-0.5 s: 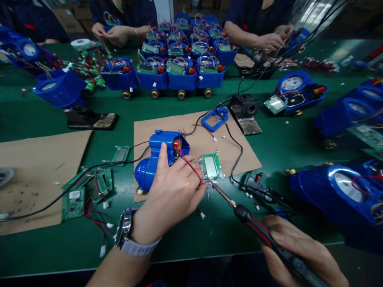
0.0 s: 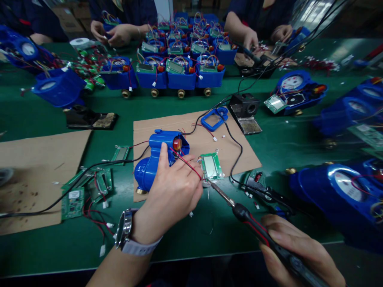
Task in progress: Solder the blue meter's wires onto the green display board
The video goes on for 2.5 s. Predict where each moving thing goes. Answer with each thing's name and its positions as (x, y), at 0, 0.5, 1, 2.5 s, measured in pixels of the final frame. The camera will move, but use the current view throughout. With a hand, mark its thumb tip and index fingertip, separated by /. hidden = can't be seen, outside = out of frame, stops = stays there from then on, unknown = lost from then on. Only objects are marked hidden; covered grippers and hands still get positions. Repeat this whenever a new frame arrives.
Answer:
black and red soldering iron: (261, 233) (259, 232) (260, 232) (256, 170)
red and black meter wire: (190, 166) (189, 166) (188, 164) (216, 184)
left hand: (202, 179)/(204, 175) (201, 180)/(204, 175) (201, 178)/(202, 175) (216, 189)/(221, 189)
right hand: (265, 241)/(271, 233) (261, 240)/(268, 231) (264, 242)/(271, 236) (229, 190)/(243, 177)

